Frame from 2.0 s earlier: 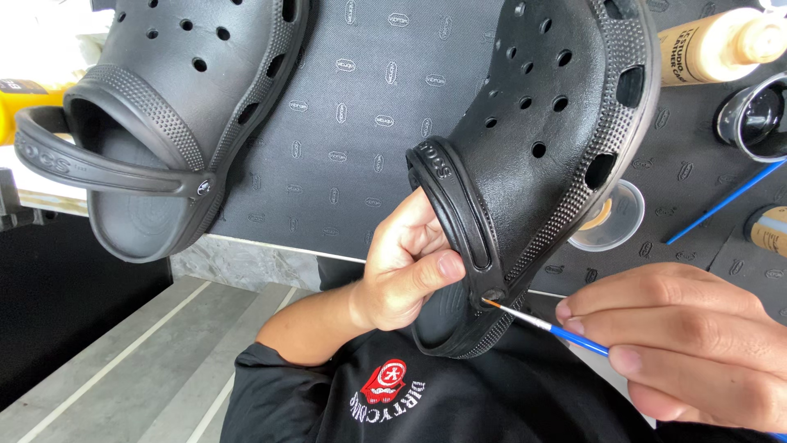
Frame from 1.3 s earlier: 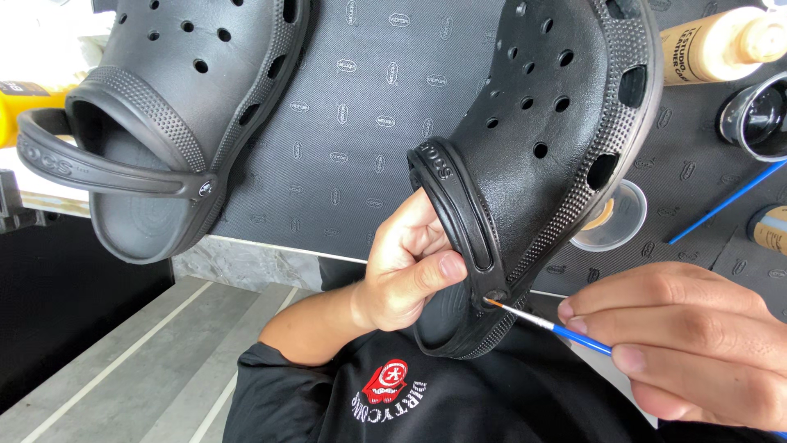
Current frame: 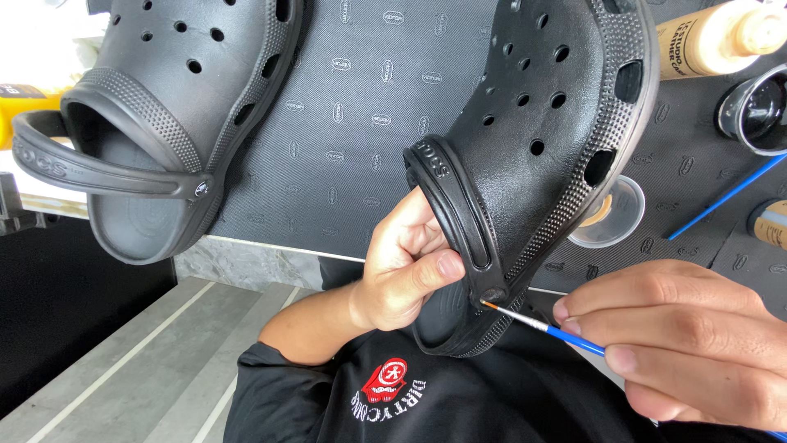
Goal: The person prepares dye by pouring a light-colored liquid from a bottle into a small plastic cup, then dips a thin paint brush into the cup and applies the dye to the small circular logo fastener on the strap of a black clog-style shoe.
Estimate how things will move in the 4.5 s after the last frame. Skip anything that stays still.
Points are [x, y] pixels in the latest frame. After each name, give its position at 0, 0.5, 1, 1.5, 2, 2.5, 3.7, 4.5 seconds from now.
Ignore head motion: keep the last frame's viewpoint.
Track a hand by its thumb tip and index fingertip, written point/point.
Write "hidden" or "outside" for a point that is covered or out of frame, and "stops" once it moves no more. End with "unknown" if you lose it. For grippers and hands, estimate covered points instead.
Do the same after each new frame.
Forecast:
right hand: [634, 402]/[633, 354] [637, 400]/[633, 356] [649, 409]/[634, 355] [639, 401]/[633, 350] [647, 389]/[637, 341] [640, 384]/[637, 344] [644, 381]/[638, 342] [635, 384]/[641, 347]

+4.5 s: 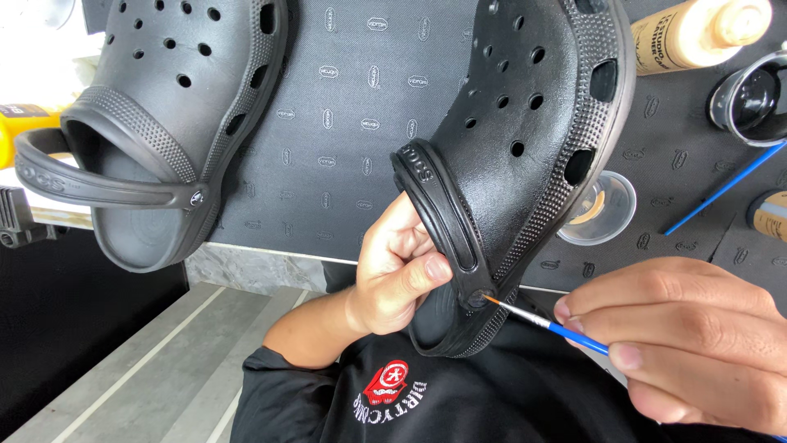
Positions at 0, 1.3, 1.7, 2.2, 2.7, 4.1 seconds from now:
glossy black clog shoe: [520, 170] [523, 172] [524, 173] [506, 167] [467, 149] [476, 156]
thin blue paint brush with silver ferrule: [598, 347] [599, 342] [603, 347] [706, 344] [734, 239] [701, 255]
left hand: [442, 262]/[463, 194] [446, 264]/[467, 199] [446, 264]/[465, 196] [429, 257]/[451, 185] [413, 243]/[419, 187] [424, 243]/[431, 173]
right hand: [626, 390]/[632, 351] [634, 385]/[636, 344] [636, 388]/[636, 350] [634, 358]/[638, 342] [666, 209]/[692, 219] outside/[723, 246]

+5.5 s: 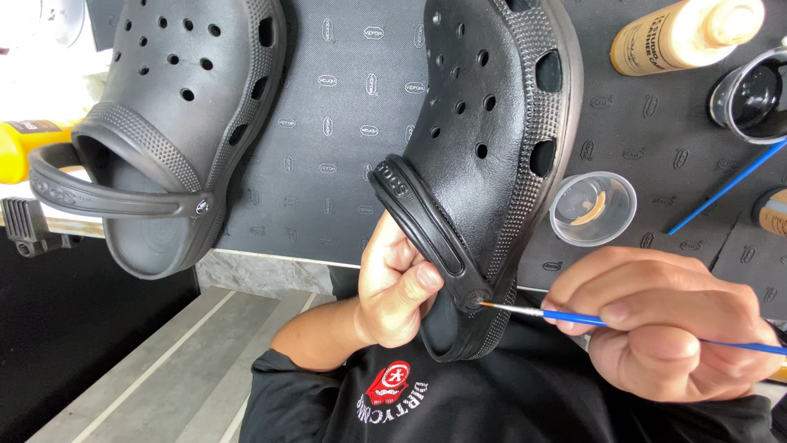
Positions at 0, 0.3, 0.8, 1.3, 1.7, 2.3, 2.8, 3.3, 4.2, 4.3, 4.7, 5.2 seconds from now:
right hand: [691, 351]/[638, 304] [692, 355]/[639, 308] [701, 357]/[645, 308] [695, 370]/[643, 316] [695, 368]/[642, 314] [696, 366]/[653, 320] [698, 362]/[650, 315] [699, 361]/[656, 314] [703, 358]/[647, 304] [703, 358]/[651, 305] [701, 366]/[658, 322] [701, 370]/[658, 322]

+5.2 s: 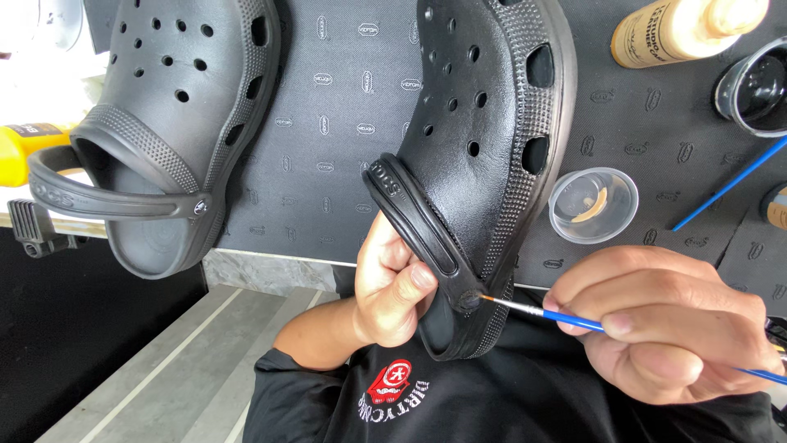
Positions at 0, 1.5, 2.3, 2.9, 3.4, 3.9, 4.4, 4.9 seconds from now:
glossy black clog shoe: [481, 171] [481, 179] [492, 185] [492, 184] [488, 182] stops
thin blue paint brush with silver ferrule: [595, 326] [564, 396] [556, 408] [555, 402] [557, 410] [559, 400] [560, 405] [558, 414]
right hand: [692, 374]/[650, 324] [548, 392]/[598, 398] [548, 390]/[575, 401] [544, 383]/[574, 400] [541, 387]/[575, 409] [547, 387]/[578, 399] [544, 384]/[578, 405] [553, 403]/[579, 411]

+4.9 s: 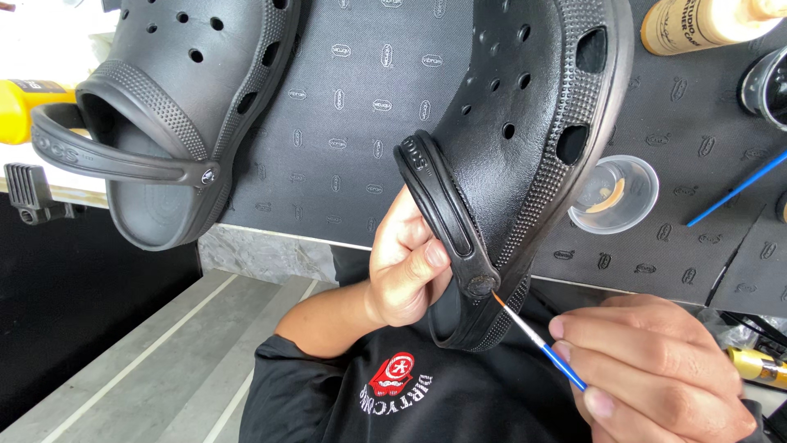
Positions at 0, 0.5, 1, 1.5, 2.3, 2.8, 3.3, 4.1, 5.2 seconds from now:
right hand: [574, 372]/[602, 380] [573, 367]/[602, 380] [579, 373]/[594, 381] [569, 366]/[595, 380] [575, 377]/[600, 384] [563, 352]/[603, 376] [562, 359]/[590, 374] [562, 367]/[589, 375] [565, 369]/[593, 376]

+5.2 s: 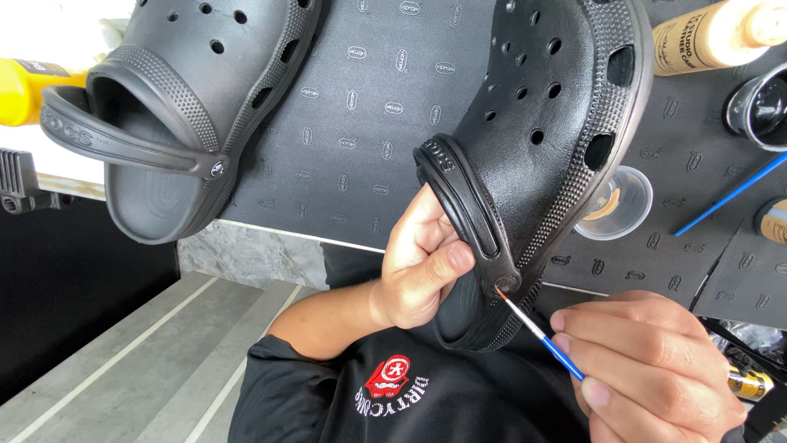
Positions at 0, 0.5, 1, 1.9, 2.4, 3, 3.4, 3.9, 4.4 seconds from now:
thin blue paint brush with silver ferrule: [578, 374] [594, 374] [588, 372] [581, 372] [587, 376] [575, 373] stops
right hand: [573, 368]/[600, 374] [560, 332]/[611, 370] [565, 341]/[608, 369] [573, 366]/[601, 372] [581, 366]/[607, 375] [574, 375]/[600, 379] [577, 379]/[605, 381] [585, 380]/[611, 380] [579, 377]/[613, 383]

